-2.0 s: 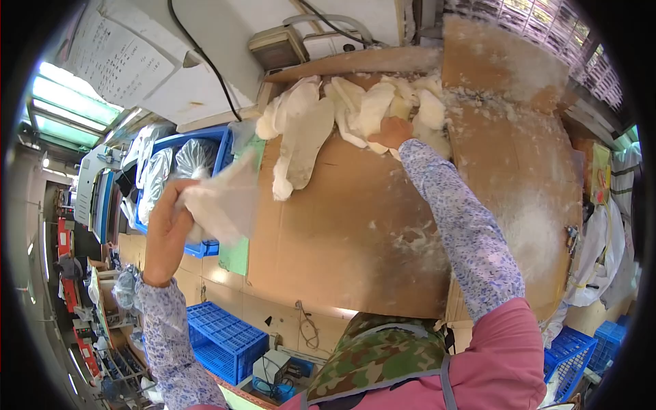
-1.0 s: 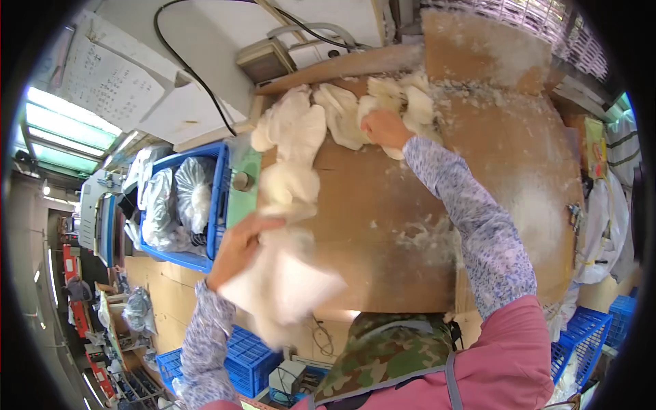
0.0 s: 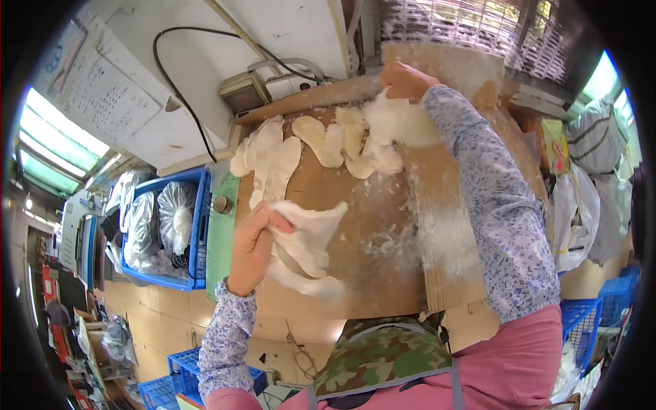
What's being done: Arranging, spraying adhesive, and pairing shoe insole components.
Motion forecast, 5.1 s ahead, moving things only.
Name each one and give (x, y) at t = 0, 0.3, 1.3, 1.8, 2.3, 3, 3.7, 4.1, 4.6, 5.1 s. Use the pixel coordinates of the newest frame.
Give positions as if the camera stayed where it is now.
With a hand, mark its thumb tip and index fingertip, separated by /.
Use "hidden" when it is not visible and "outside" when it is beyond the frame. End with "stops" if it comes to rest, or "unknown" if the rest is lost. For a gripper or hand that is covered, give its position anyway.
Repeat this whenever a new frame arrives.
bunch of white fleece insoles: (305, 246) (309, 246) (311, 266) (292, 257) (295, 256) (289, 261) (299, 231) (269, 274) (290, 250) (305, 265)
white fleece insole: (400, 121) (346, 230) hidden hidden hidden hidden hidden hidden hidden hidden
white fleece insole: hidden hidden (390, 147) (371, 58) (311, 225) hidden hidden hidden hidden hidden
white fleece insole: hidden hidden hidden hidden hidden (371, 126) (306, 190) (267, 240) (302, 214) (323, 229)
white fleece insole: hidden hidden hidden hidden hidden hidden (344, 112) (345, 109) (355, 73) (357, 108)
left hand: (270, 230)/(286, 227) (279, 225)/(286, 184) (267, 262)/(271, 260) (265, 260)/(272, 244) (266, 243)/(269, 231) (245, 259)/(247, 246) (263, 218)/(259, 199) (222, 274)/(212, 253) (259, 240)/(256, 220) (265, 239)/(268, 222)
right hand: (385, 88)/(389, 86) (299, 196)/(292, 189) (390, 131)/(388, 126) (383, 70)/(389, 73) (286, 210)/(290, 201) (338, 93)/(340, 87) (311, 153)/(310, 149) (355, 110)/(357, 107) (370, 78)/(362, 68) (335, 74)/(342, 67)

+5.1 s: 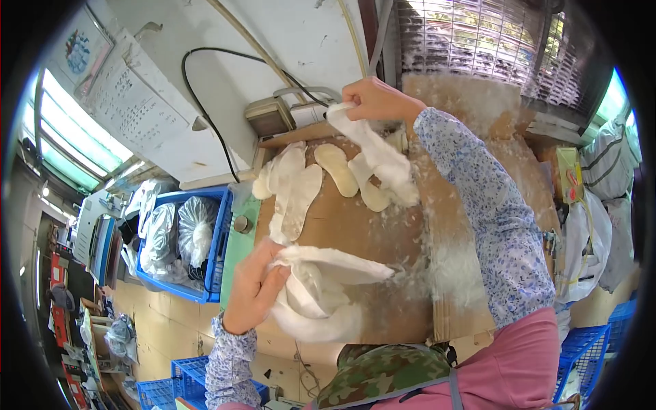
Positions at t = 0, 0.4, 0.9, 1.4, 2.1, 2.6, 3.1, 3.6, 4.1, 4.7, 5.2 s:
bunch of white fleece insoles: (318, 292) (312, 290) (292, 304) (301, 302) (316, 323) (318, 322) (306, 325) (287, 306) (291, 304) (311, 303) (305, 322)
white fleece insole: (374, 149) (295, 240) hidden hidden hidden hidden hidden hidden hidden hidden hidden
white fleece insole: (405, 193) (405, 193) (392, 185) (415, 150) (425, 139) (372, 169) (278, 262) hidden hidden hidden hidden
cream and white fleece insole: (367, 184) (367, 184) (367, 184) (367, 184) (367, 184) (367, 184) (367, 184) (361, 174) (409, 111) (375, 159) (358, 282)
left hand: (284, 268)/(288, 253) (267, 262)/(264, 236) (241, 297)/(238, 283) (252, 289)/(252, 276) (268, 310)/(275, 286) (273, 303)/(279, 280) (259, 301)/(249, 271) (239, 310)/(231, 295) (243, 305)/(239, 286) (263, 289)/(265, 263) (263, 321)/(260, 300)
right hand: (354, 115)/(361, 107) (293, 249)/(285, 240) (409, 191)/(406, 184) (422, 118)/(423, 116) (402, 94)/(405, 91) (351, 148)/(358, 140) (276, 289)/(276, 279) (375, 199)/(373, 192) (401, 97)/(398, 97) (368, 121)/(372, 126) (339, 268)/(326, 265)

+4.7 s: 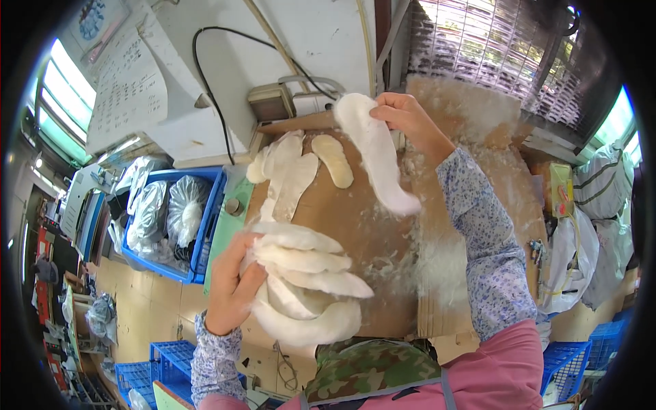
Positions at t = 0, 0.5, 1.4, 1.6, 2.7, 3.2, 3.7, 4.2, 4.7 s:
bunch of white fleece insoles: (305, 284) (296, 304) (284, 305) (301, 294) (292, 292) (279, 282) (292, 292) (307, 272) (316, 293)
cream and white fleece insole: (376, 152) (351, 271) (326, 211) (356, 184) (302, 256) (273, 238) (292, 247) hidden hidden
pale yellow fleece insole: (333, 160) (333, 160) (333, 160) (333, 160) (333, 160) (329, 144) (364, 124) (322, 151) (318, 233)
left hand: (258, 266)/(262, 240) (254, 301)/(252, 280) (243, 306)/(242, 286) (259, 293)/(261, 270) (252, 294)/(250, 276) (239, 294)/(234, 278) (236, 294)/(236, 277) (269, 263)/(272, 238) (270, 273)/(269, 244)
right hand: (373, 115)/(376, 120) (331, 256)/(318, 252) (322, 199)/(323, 199) (354, 164)/(354, 160) (293, 252)/(282, 243) (342, 152)/(343, 148) (382, 100)/(378, 101) (330, 142)/(336, 134) (295, 255)/(291, 249)

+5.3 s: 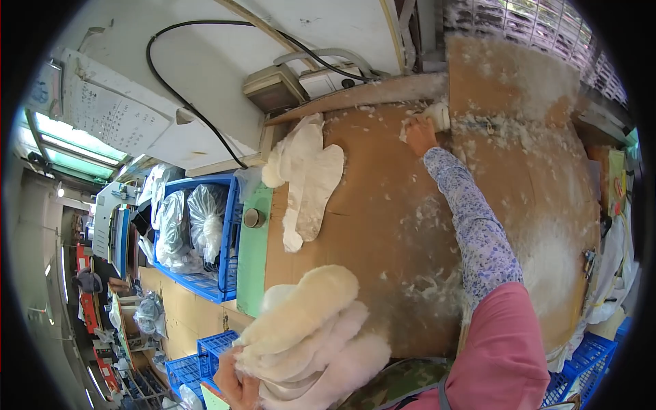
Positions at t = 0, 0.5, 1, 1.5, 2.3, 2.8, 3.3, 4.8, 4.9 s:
bunch of white fleece insoles: (308, 340) (312, 352) (313, 393) outside outside (285, 343) (269, 308) (462, 287) (473, 291)
pale yellow fleece insole: (302, 307) (305, 348) outside outside hidden hidden hidden hidden hidden
white fleece insole: (430, 120) (438, 113) (424, 155) (453, 160) (545, 25) (536, 124) (503, 210) (520, 188) (505, 205)
left hand: (253, 367)/(238, 345) (252, 377)/(240, 357) (249, 399)/(239, 378) outside/(240, 406) outside/(244, 409) (197, 303)/(185, 276) (178, 271)/(163, 231) (460, 219)/(455, 169) (489, 213)/(481, 165)
right hand: (408, 134)/(407, 125) (398, 119)/(400, 114) (421, 97)/(420, 95) (441, 75)/(428, 56) (559, 38)/(517, 23) (386, 294)/(383, 284) (466, 233)/(452, 211) (524, 132)/(518, 131) (530, 139)/(510, 130)

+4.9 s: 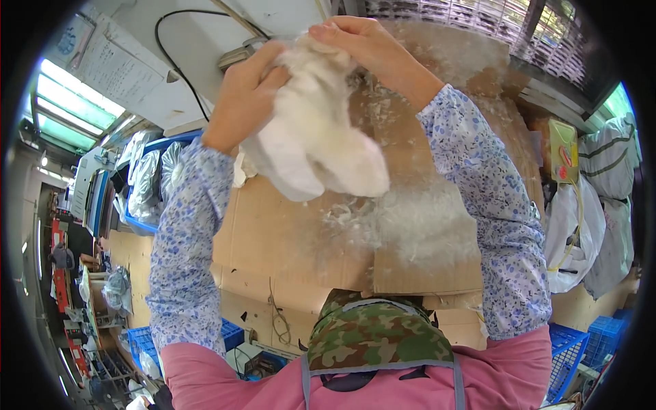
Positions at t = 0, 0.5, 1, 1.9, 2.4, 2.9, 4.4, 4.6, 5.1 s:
bunch of white fleece insoles: (313, 133) (373, 103) (329, 186) (475, 67) (428, 64) (457, 64) (309, 98) (287, 130) (304, 127)
left hand: (287, 65)/(290, 51) outside unknown
right hand: (326, 36)/(330, 42) (349, 51)/outside (301, 111)/(303, 92) (487, 16)/(484, 2) (421, 22)/outside (441, 29)/(442, 7) (288, 77)/(273, 61) (266, 105)/(255, 93) (285, 108)/(288, 96)

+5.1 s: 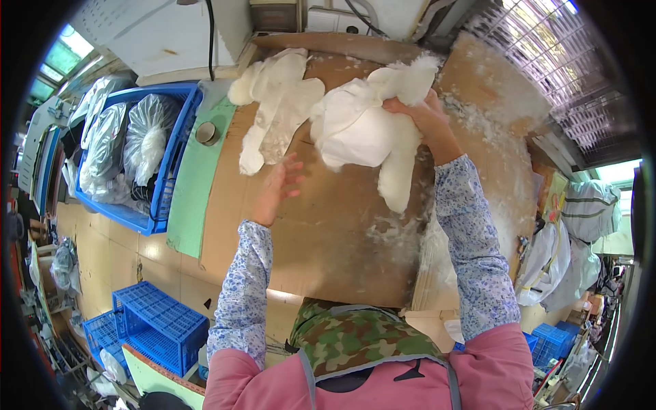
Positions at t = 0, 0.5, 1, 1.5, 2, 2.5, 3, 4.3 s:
bunch of white fleece insoles: (374, 125) (408, 117) (366, 147) (389, 141) (397, 133) (360, 142) (341, 155) (341, 155)
left hand: (282, 163)/(293, 154) (373, 165)/(359, 133) (380, 182)/(384, 171) (395, 171)/(401, 159) (422, 177)/(423, 166) (346, 218)/(350, 213) (254, 175)/(239, 165) (258, 163)/(253, 153)
right hand: (386, 104)/(387, 86) (411, 93)/(400, 64) (359, 136)/(337, 120) (374, 124)/(343, 104) (404, 126)/(367, 105) (331, 180)/(305, 147) (326, 112)/(334, 101) (293, 84)/(278, 83)

